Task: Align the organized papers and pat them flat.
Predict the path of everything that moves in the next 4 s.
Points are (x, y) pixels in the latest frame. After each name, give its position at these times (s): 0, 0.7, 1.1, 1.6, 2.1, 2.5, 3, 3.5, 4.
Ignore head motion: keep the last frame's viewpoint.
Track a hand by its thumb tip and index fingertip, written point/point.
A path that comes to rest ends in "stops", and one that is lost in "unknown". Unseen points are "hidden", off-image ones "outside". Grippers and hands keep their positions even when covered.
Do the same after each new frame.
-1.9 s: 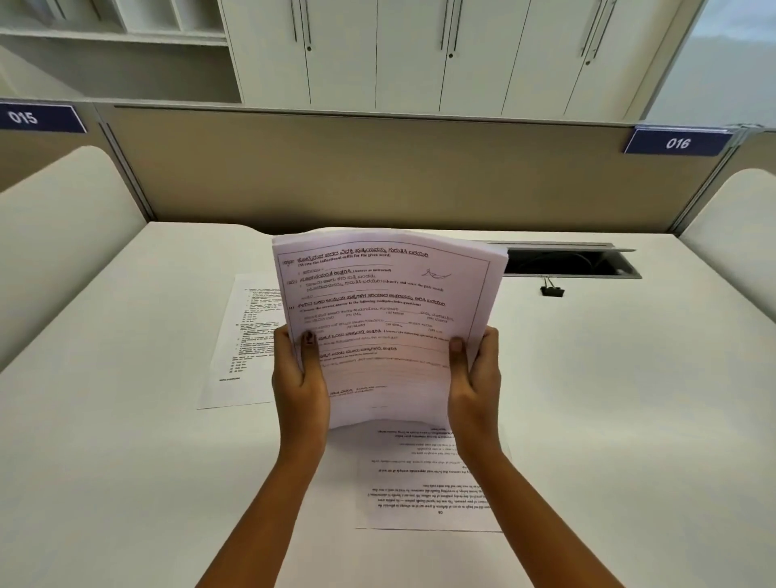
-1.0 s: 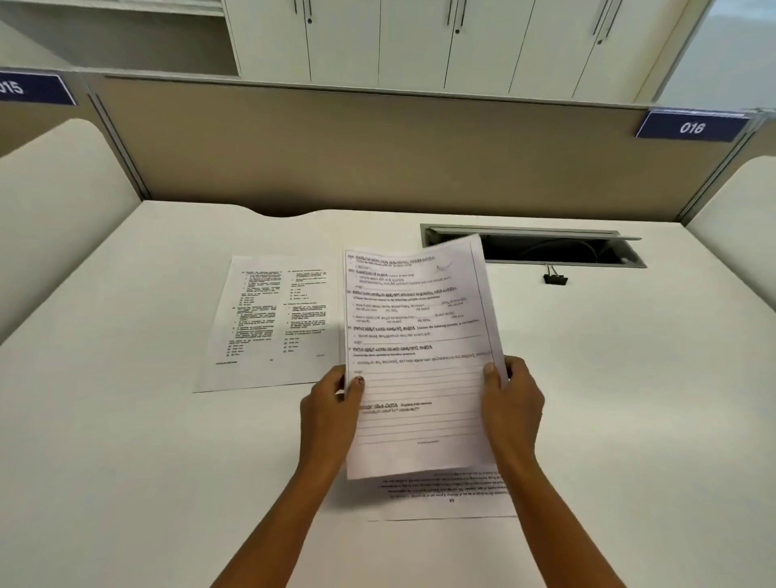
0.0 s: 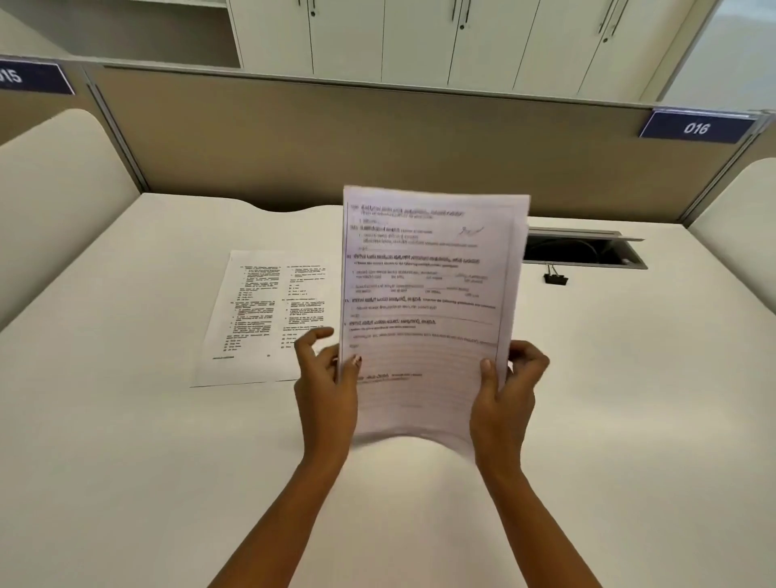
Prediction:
stack of printed papers: (428, 323) (382, 314) (291, 289) (276, 311) (286, 309) (317, 253) (333, 284) (355, 276) (374, 292)
printed sheet with two columns: (273, 315) (273, 315) (273, 315) (273, 315) (215, 302) hidden hidden hidden hidden
left hand: (356, 354)/(332, 332) (311, 329)/(305, 316) (235, 288)/(231, 278) (234, 292)/(219, 293) (240, 304)/(229, 301) (250, 278)/(224, 278) (251, 303)/(254, 299) (282, 341)/(282, 329) (294, 318)/(290, 309)
right hand: (491, 359)/(508, 348) (446, 342)/(444, 333) (351, 290)/(358, 283) (322, 309)/(343, 295) (340, 298)/(347, 290) (373, 277)/(395, 271) (400, 305)/(395, 305) (398, 339)/(396, 329) (424, 331)/(427, 327)

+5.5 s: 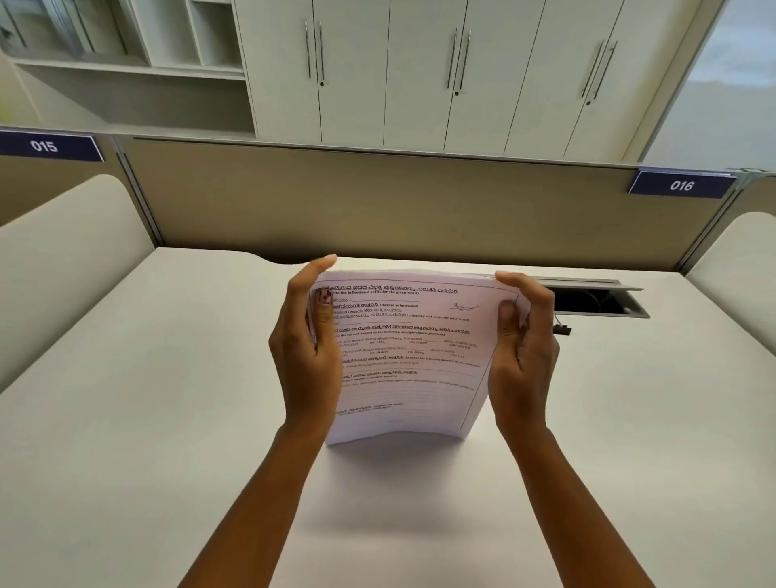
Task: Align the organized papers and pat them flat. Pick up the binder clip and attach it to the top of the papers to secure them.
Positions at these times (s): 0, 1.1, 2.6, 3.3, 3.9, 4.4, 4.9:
stack of printed papers: (410, 358) (404, 403) (403, 434) stops
black binder clip: (563, 330) (563, 330) (563, 330) (558, 325) (487, 373) (458, 401) (462, 406)
left hand: (324, 291)/(326, 260) (331, 425)/(346, 424) (523, 415)/(508, 376) (519, 415)/(509, 380) (434, 359)/(438, 357) (412, 386)/(418, 379) (427, 384)/(425, 381)
right hand: (512, 302)/(505, 274) (476, 439)/(469, 417) (551, 331)/(567, 317) (551, 324)/(567, 320) (481, 391)/(498, 355) (456, 423)/(468, 376) (460, 428)/(469, 375)

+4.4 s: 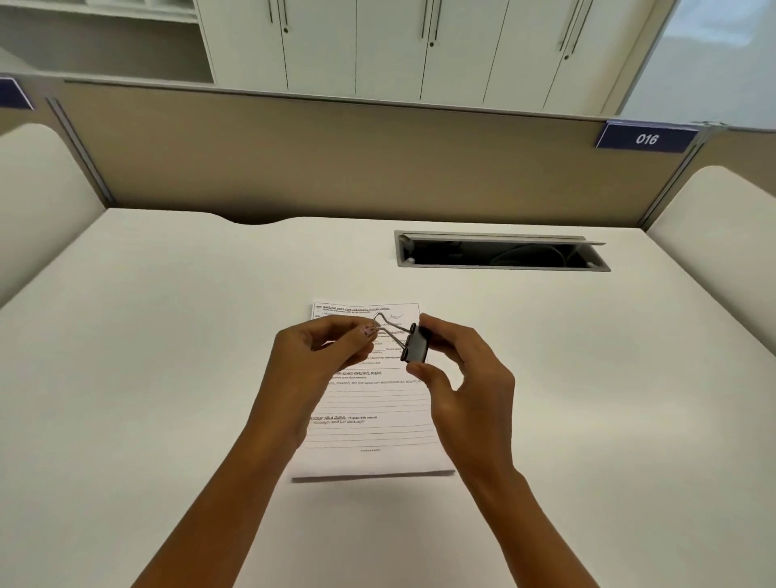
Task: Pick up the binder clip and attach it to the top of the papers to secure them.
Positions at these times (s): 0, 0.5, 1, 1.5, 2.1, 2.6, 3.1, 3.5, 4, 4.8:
black binder clip: (415, 343) (413, 347) (411, 340) (382, 339) (391, 346) (387, 360) (361, 360) (350, 322) (348, 311) (339, 320)
left hand: (370, 330)/(376, 323) (380, 323)/(377, 320) (412, 372)/(407, 372) (347, 344)/(351, 347) (347, 339)/(355, 340) (383, 352)/(382, 334) (373, 365)/(367, 343) (343, 336)/(342, 305) (326, 328)/(306, 311) (324, 320)/(310, 312)
right hand: (415, 366)/(425, 320) (416, 367)/(423, 315) (408, 363)/(422, 311) (443, 321)/(434, 326) (445, 336)/(442, 331) (415, 344)/(415, 343) (381, 363)/(379, 339) (366, 334)/(368, 311) (358, 328)/(369, 306) (348, 337)/(358, 315)

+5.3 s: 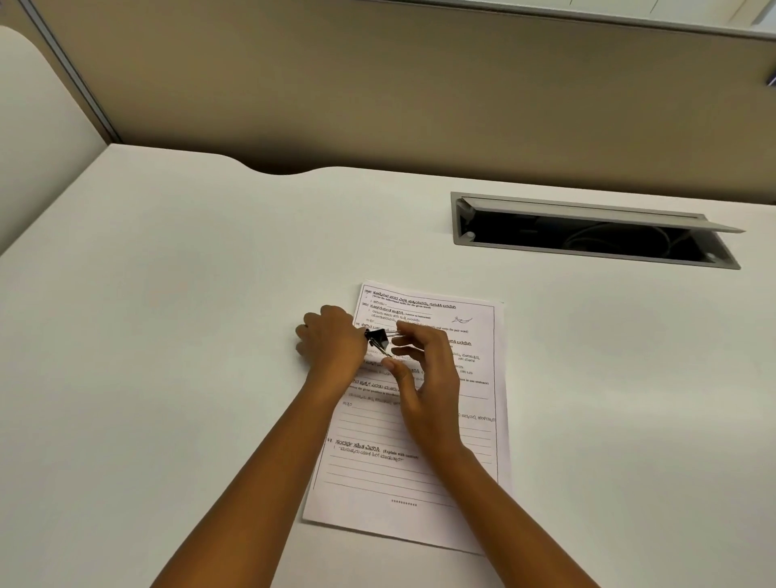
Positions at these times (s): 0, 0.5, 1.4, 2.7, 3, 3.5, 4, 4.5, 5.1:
stack of printed papers: (417, 409) (418, 406) (419, 403) (417, 407) (418, 408) (418, 408) (418, 398) (424, 405) (429, 354)
black binder clip: (377, 339) (378, 340) (377, 348) (393, 267) (395, 275) (390, 281) (382, 277) (363, 273) (371, 197)
left hand: (358, 329)/(342, 325) (365, 308)/(361, 321) (373, 287)/(368, 287) (372, 284)/(369, 281) (372, 292)/(365, 283) (371, 291)/(364, 281) (361, 289)/(356, 283) (342, 289)/(344, 289) (350, 326)/(355, 309)
right hand: (389, 354)/(401, 325) (390, 354)/(401, 326) (399, 362)/(402, 332) (420, 264)/(414, 255) (425, 263)/(409, 258) (402, 273)/(393, 256) (434, 270)/(435, 251) (488, 340)/(516, 317) (503, 321)/(505, 306)

